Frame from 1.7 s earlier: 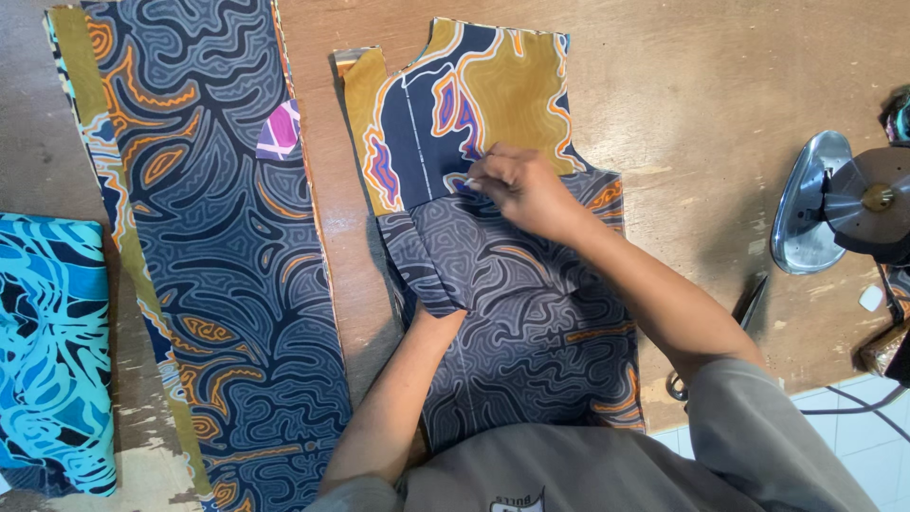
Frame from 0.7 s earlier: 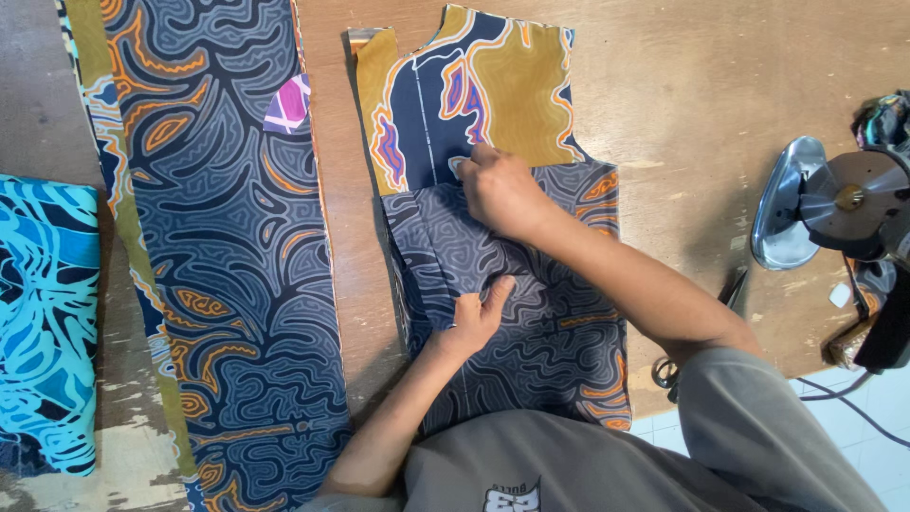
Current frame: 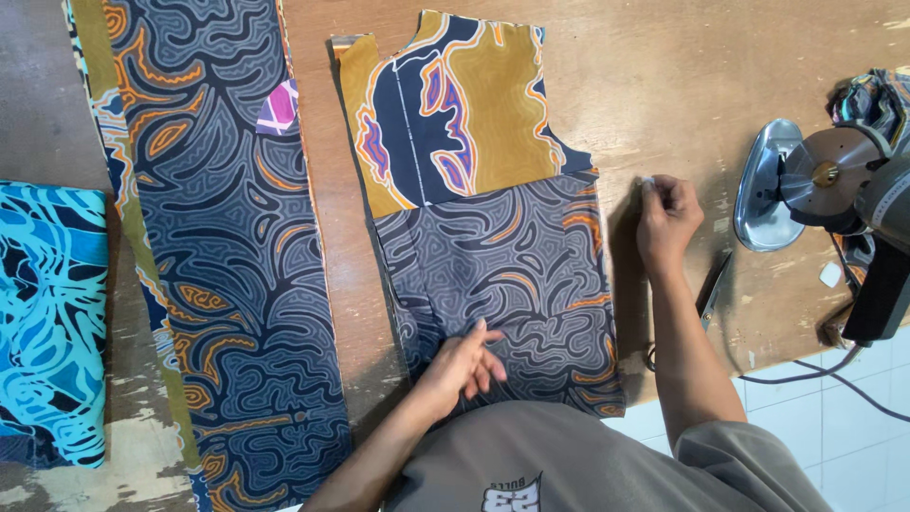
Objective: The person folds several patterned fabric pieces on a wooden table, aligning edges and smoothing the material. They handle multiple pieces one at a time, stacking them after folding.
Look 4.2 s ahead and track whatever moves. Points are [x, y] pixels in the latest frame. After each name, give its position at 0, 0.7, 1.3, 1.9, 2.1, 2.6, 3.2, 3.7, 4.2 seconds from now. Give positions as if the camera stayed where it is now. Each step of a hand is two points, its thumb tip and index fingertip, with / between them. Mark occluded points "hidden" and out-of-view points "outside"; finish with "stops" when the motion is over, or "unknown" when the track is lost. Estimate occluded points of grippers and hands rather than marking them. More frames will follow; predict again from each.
mustard and navy fabric piece: [455, 114] [455, 114] [463, 123] [461, 128] [462, 122] [462, 127] [468, 129] [465, 199] [469, 211]
left hand: [477, 321]/[503, 339] [401, 88]/[386, 67] [408, 64]/[401, 64] [409, 67]/[405, 59] [403, 67]/[402, 44] [409, 74]/[405, 56] [422, 71]/[416, 67] [471, 260]/[477, 246] [452, 279]/[467, 248]
right hand: [650, 182]/[652, 181] [526, 232]/[516, 204] [470, 221]/[448, 178] [466, 226]/[446, 182] [468, 224]/[446, 179] [467, 224]/[447, 181] [470, 224]/[447, 181] [460, 224]/[463, 205] [461, 234]/[464, 220]

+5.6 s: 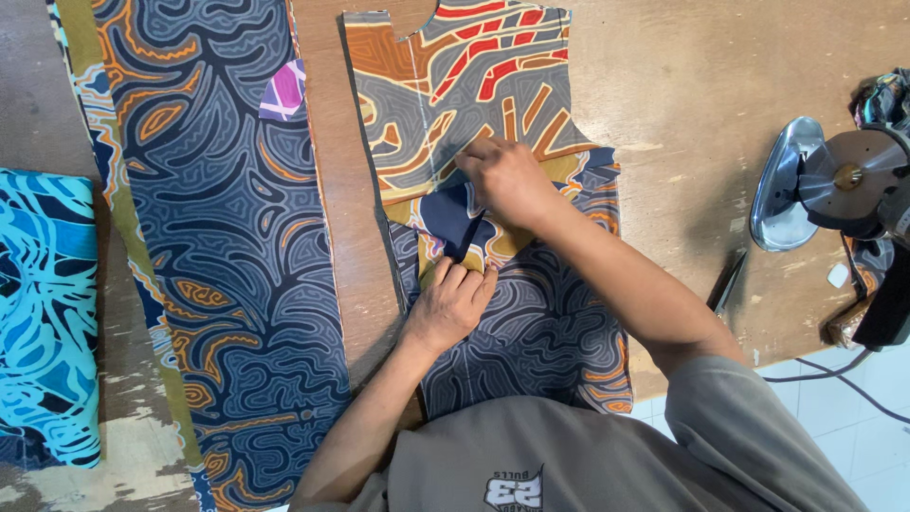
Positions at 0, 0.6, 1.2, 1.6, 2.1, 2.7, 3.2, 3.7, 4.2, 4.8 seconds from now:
mustard and navy fabric piece: [476, 220] [481, 247] [492, 282] stops
grey, orange and red fabric piece: [466, 92] [466, 92] [466, 92] [483, 111] [482, 115] [488, 108] [491, 107] stops
left hand: [484, 289]/[492, 264] [498, 345]/[512, 323] [427, 55]/[408, 31] [431, 36]/[418, 33] [440, 25]/[429, 26] [433, 30]/[439, 25] [425, 37]/[437, 23] [426, 33]/[438, 26] [453, 38]/[443, 15] [445, 35]/[443, 24]
right hand: [477, 178]/[461, 159] [566, 202]/[570, 185] [486, 225]/[469, 184] [482, 214]/[463, 167] stops

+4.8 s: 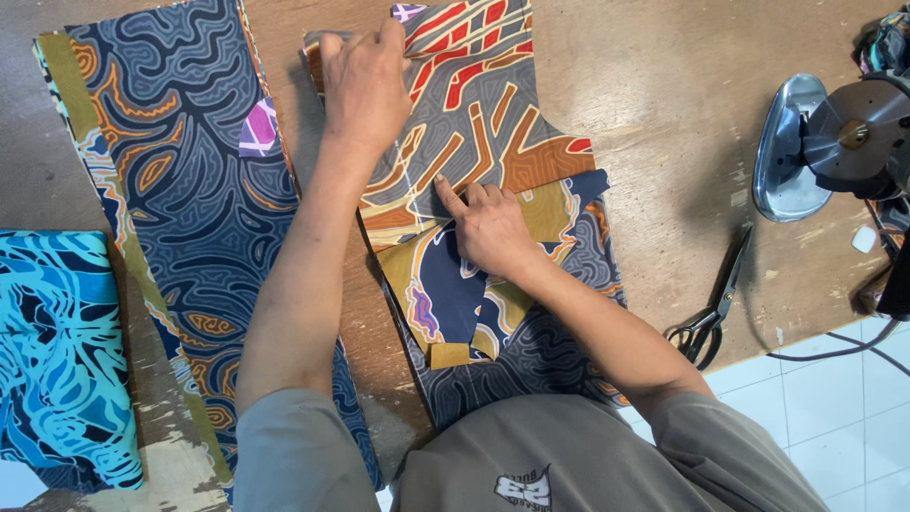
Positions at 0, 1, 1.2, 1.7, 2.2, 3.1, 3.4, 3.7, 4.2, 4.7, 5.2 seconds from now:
grey, orange and red fabric piece: [462, 121] [488, 207] [488, 206] [483, 208] [480, 222] [477, 222] [478, 244] [492, 300] [492, 310] stops
purple, pink and blue fabric piece: [408, 11] [408, 11] [408, 11] [408, 11] [408, 11] [408, 11] [408, 11] [408, 11] [408, 11] [460, 135] [462, 131]
small white tailor's chalk: hidden hidden hidden [516, 261] hidden hidden [537, 187] hidden hidden hidden hidden
left hand: [403, 57]/[398, 48] [450, 261]/[460, 250] [449, 262]/[457, 252] [452, 266]/[451, 249] [453, 273]/[455, 251] [449, 286]/[454, 261] [461, 328]/[467, 309] [498, 420]/[498, 399] [396, 90]/[383, 86] [400, 61]/[390, 44] [407, 51]/[397, 42]
right hand: [466, 222]/[440, 178] [451, 240]/[446, 203] [455, 245]/[447, 206] [527, 275]/[516, 261] [449, 165]/[443, 157] [452, 160]/[456, 149] [537, 194]/[542, 191] [549, 270]/[548, 262] [495, 279]/[492, 272] [493, 273]/[493, 268] [493, 271]/[494, 265]

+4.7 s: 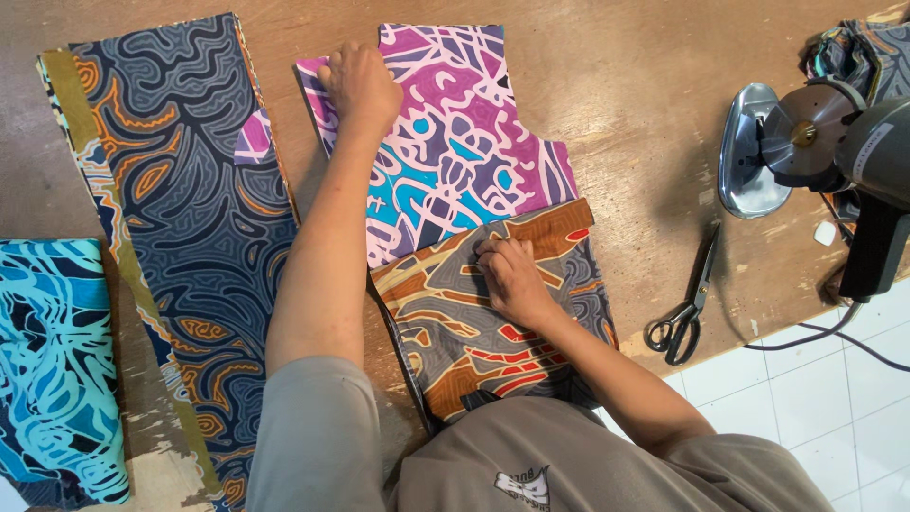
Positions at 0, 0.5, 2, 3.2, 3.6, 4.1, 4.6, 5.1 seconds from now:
purple, pink and blue fabric piece: [444, 142] [445, 138] [458, 139] [485, 187] [450, 149] [442, 141] [442, 124] [439, 128]
left hand: [385, 80]/[375, 65] [391, 69]/[382, 62] [404, 74]/[399, 73] [435, 199]/[447, 193] [397, 75]/[413, 62] [410, 57]/[386, 59] [387, 44]/outside [391, 29]/outside
right hand: [483, 267]/[482, 260] [482, 265]/[483, 257] [488, 266]/[487, 257] [521, 260]/[528, 255] [485, 239]/[483, 232] [497, 148]/[501, 139] [477, 155]/[469, 133] [476, 151]/[469, 130]

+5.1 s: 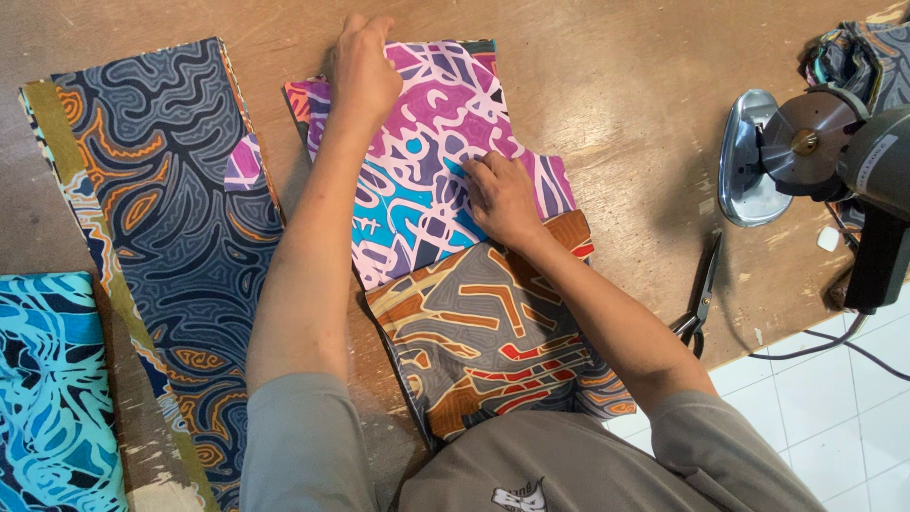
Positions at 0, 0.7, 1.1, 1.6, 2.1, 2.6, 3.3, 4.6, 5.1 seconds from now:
purple, pink and blue fabric piece: [434, 159] [446, 190] [459, 244] [459, 258] [437, 262] [437, 267] [465, 219] [445, 157] [438, 152]
olive green fabric piece with turquoise lines: hidden [412, 136] [412, 136] [412, 136] [412, 136] [412, 136] [412, 136] [412, 136] [392, 120]
small white tailor's chalk: hidden hidden hidden [509, 220] hidden hidden [582, 209] hidden hidden
left hand: [383, 62]/[388, 22] [400, 158]/[409, 150] [464, 317]/[472, 302] [464, 323]/[471, 307] [475, 321]/[479, 308] [473, 324]/[476, 312] [443, 250]/[448, 241] [396, 31]/[397, 17] [351, 139]/[323, 101]
right hand: [472, 184]/[464, 164] [482, 182]/[478, 168] [541, 237]/[529, 216] [507, 222]/[513, 217] [434, 212]/[426, 201] [437, 209]/[421, 198] [583, 205]/[586, 204] [456, 169]/[455, 157] [447, 145]/[447, 131]

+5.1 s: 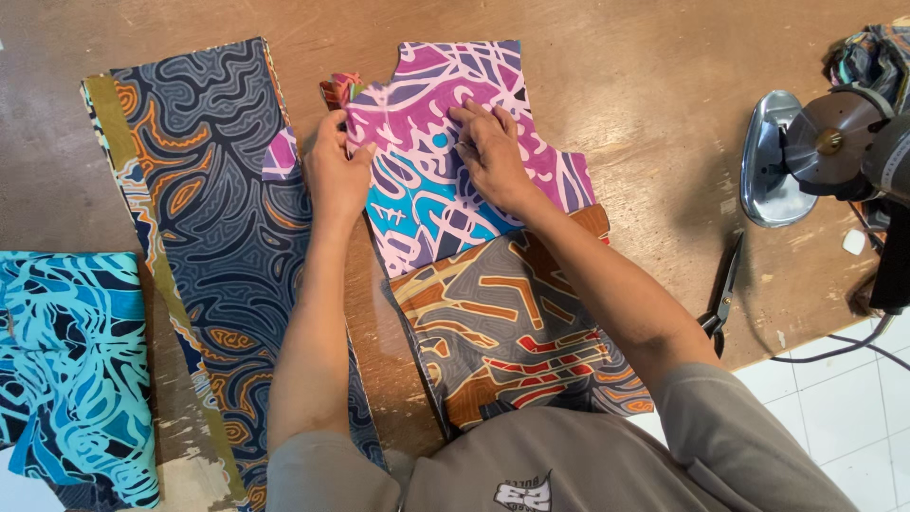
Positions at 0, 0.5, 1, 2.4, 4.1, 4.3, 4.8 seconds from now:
dark grey swirl-patterned fabric piece: [604, 391] [604, 391] [604, 391] [540, 396] [547, 330] stops
grey, orange and red fabric piece: [500, 324] [500, 324] [500, 324] [501, 287] hidden [466, 94] [462, 102]
purple, pink and blue fabric piece: [452, 156] [458, 158] [452, 156] [452, 127] [335, 54] stops
olive green fabric piece with turquoise lines: [410, 127] [391, 112] [342, 93] hidden hidden hidden hidden
left hand: [372, 144]/[347, 110] [394, 181]/[409, 159] [349, 138]/[326, 100] [366, 129]/[353, 143] [465, 378]/[433, 362] [465, 374]/[433, 359] [464, 369]/[433, 352]
right hand: [461, 151]/[461, 138] [462, 150]/[462, 138] [461, 149]/[457, 128] [538, 133]/[552, 126] unknown

